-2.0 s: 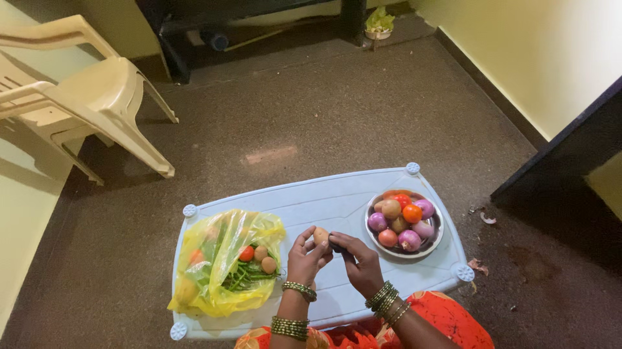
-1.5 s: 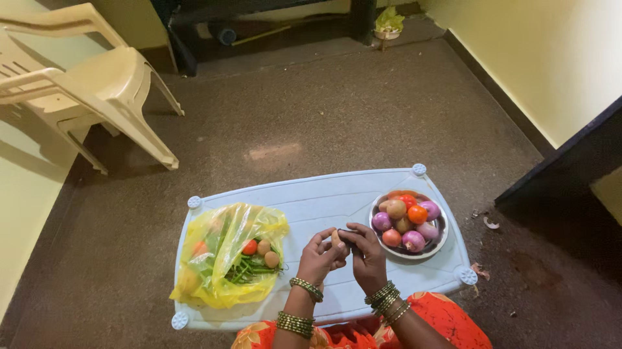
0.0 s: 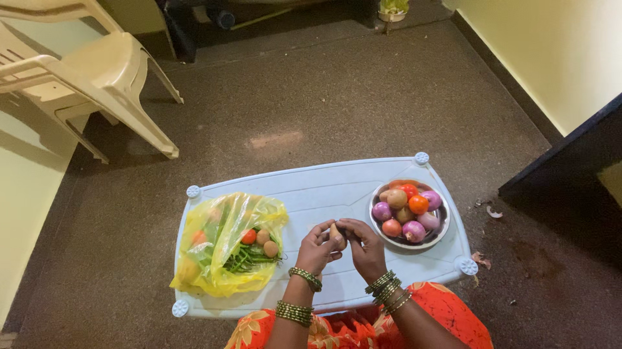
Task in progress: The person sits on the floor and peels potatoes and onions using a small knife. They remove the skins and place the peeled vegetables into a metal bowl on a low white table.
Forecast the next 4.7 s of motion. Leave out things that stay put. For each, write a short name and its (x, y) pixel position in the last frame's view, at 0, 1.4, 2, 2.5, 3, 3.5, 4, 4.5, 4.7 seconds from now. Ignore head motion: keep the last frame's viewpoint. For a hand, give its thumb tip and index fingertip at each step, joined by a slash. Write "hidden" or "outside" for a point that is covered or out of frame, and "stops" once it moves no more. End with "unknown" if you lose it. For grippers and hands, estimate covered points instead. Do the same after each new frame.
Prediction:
brown potato: (337, 236) (333, 232) (329, 228) (329, 227) (338, 230) (346, 235) (349, 234) stops
small black cloth: (348, 235) (349, 236) (344, 236) (345, 235) (349, 228) (353, 226) (353, 221) (344, 220) (343, 219)
left hand: (338, 237)/(334, 222) (335, 231)/(328, 219) (330, 228)/(323, 220) (333, 229)/(326, 219) (341, 234)/(335, 221) (343, 238)/(342, 226) (344, 238)/(345, 227) (345, 237)/(349, 223) (346, 236)/(348, 222)
right hand: (350, 235)/(340, 222) (347, 235)/(339, 221) (347, 236)/(340, 223) (345, 236)/(342, 224) (351, 232)/(351, 220) (357, 225)/(354, 217) (359, 225)/(356, 215) (359, 227)/(354, 222) (358, 226)/(357, 221)

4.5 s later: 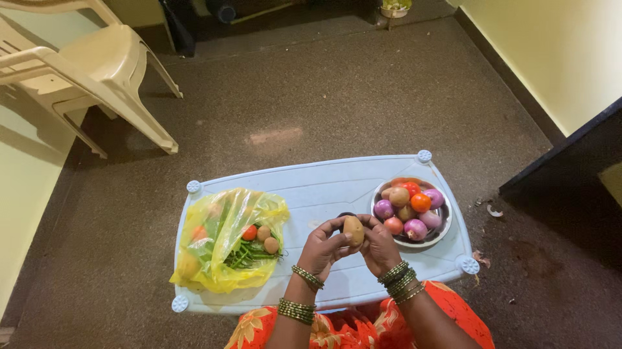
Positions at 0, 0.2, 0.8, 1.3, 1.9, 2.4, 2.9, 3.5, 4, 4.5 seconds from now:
brown potato: (353, 230) (353, 230) (347, 222) (354, 219) (354, 214) (354, 226) (348, 226) (356, 215) (350, 216) (351, 228)
small black cloth: (346, 217) (345, 216) (334, 217) (340, 222) (355, 223) (341, 226) (331, 226) (355, 226) (351, 225) (335, 225)
left hand: (348, 234)/(351, 220) (348, 233)/(351, 219) (335, 224)/(338, 210) (347, 228)/(340, 217) (351, 234)/(353, 217) (345, 228)/(342, 214) (332, 223)/(332, 215) (356, 236)/(356, 222) (351, 233)/(353, 219) (338, 224)/(336, 214)
right hand: (360, 224)/(356, 219) (360, 223)/(359, 218) (348, 227)/(348, 211) (363, 218)/(353, 209) (366, 214)/(353, 211) (360, 218)/(346, 213) (357, 220)/(345, 215) (366, 214)/(355, 209) (360, 219)/(349, 214) (356, 222)/(346, 218)

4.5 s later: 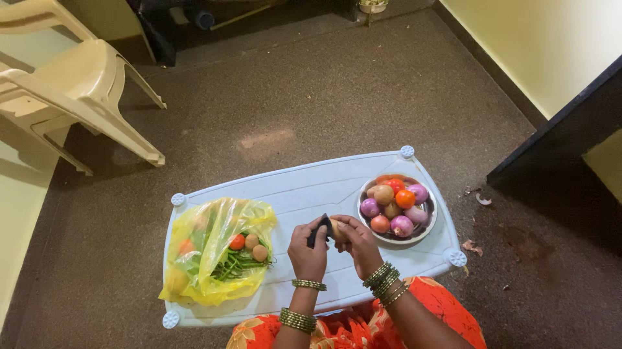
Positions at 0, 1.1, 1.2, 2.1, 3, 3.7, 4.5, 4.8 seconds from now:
brown potato: (338, 231) (343, 216) (343, 215) (339, 226) (340, 222) (341, 224) (336, 226) (339, 222)
small black cloth: (321, 229) (335, 230) (338, 230) (323, 229) (330, 227) (331, 226) (321, 228) (330, 226)
left hand: (324, 228)/(322, 217) (338, 234)/(337, 224) (341, 236)/(340, 225) (323, 230)/(323, 219) (333, 231)/(331, 218) (334, 232)/(333, 220) (322, 228)/(320, 217) (334, 231)/(332, 220)
right hand: (342, 224)/(332, 221) (350, 217)/(344, 210) (351, 217)/(345, 210) (347, 220)/(336, 216) (348, 219)/(339, 211) (344, 222)/(336, 214) (340, 224)/(333, 217) (344, 221)/(338, 213)

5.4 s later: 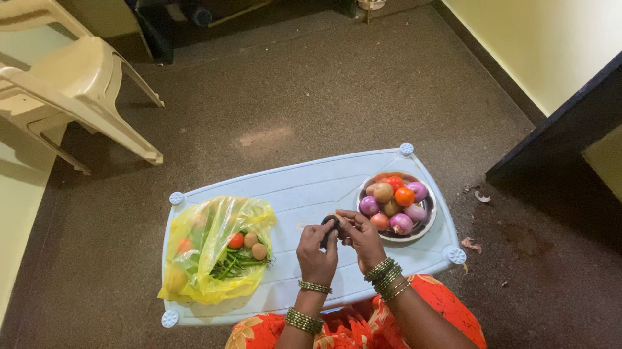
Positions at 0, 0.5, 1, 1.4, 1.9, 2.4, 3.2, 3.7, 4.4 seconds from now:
brown potato: (338, 221) (333, 227) (336, 223) (340, 214) (336, 215) (335, 223) (440, 204) (430, 204) (431, 209)
small black cloth: (329, 226) (317, 229) (323, 228) (340, 228) (335, 229) (313, 227) (318, 230) stops
left hand: (335, 231)/(333, 221) (319, 225)/(317, 218) (325, 228)/(322, 218) (342, 235)/(341, 224) (338, 232)/(336, 223) (315, 223)/(314, 215) (319, 227)/(317, 219) stops
right hand: (341, 220)/(336, 213) (337, 225)/(332, 218) (345, 219)/(336, 216) (351, 216)/(343, 210) (347, 217)/(339, 210) (348, 216)/(336, 213) (442, 195)/(448, 195) (436, 204)/(441, 199) (364, 222)/(366, 207)

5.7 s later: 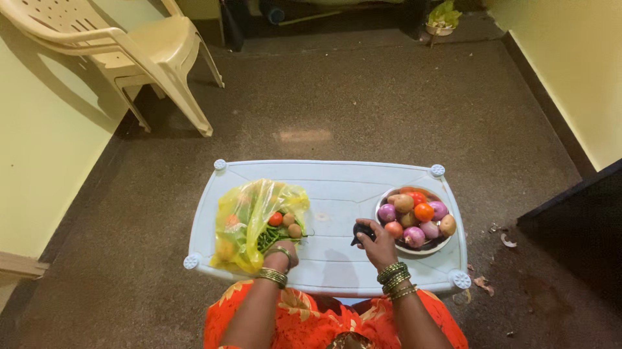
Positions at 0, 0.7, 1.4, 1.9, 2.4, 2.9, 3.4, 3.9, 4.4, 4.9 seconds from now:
small black cloth: (363, 233) (360, 230) (360, 229) (359, 227) (361, 224) (353, 229) (357, 227) (359, 230) (362, 231) (347, 221)
small pink onion: hidden hidden hidden (274, 238) (275, 236) (304, 228) (339, 228) (347, 229) (348, 228) (343, 230)
left hand: (291, 257)/(290, 254) (258, 213)/(247, 206) (259, 209)/(245, 206) (272, 226)/(268, 215) (280, 243)/(270, 228) (311, 239)/(300, 221) (345, 238)/(337, 217) (352, 240)/(346, 223) (352, 242)/(345, 219) (349, 240)/(339, 222)
right hand: (358, 235)/(358, 222) (355, 233)/(354, 220) (355, 232)/(355, 218) (355, 231)/(358, 214) (356, 229)/(364, 214) (349, 234)/(349, 223) (358, 232)/(353, 218) (364, 232)/(357, 220) (363, 229)/(355, 219) (356, 235)/(342, 221)

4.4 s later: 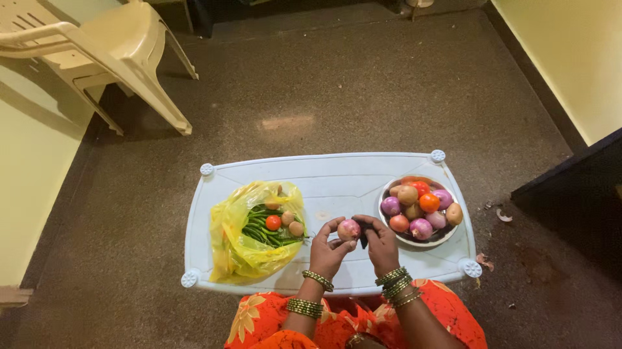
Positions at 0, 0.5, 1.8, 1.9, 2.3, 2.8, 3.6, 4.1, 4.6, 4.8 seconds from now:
small black cloth: (363, 232) (349, 225) (369, 236) (369, 236) (366, 235) (369, 233) (380, 228) (378, 231) (386, 227) (388, 225)
right hand: (365, 230)/(356, 220) (359, 239)/(344, 226) (353, 234)/(356, 233) (353, 233)/(356, 233) (355, 232)/(358, 234) (359, 231)/(362, 233) (370, 225)/(372, 229) (366, 229)/(368, 232) (376, 223)/(379, 227) (378, 221)/(381, 226)

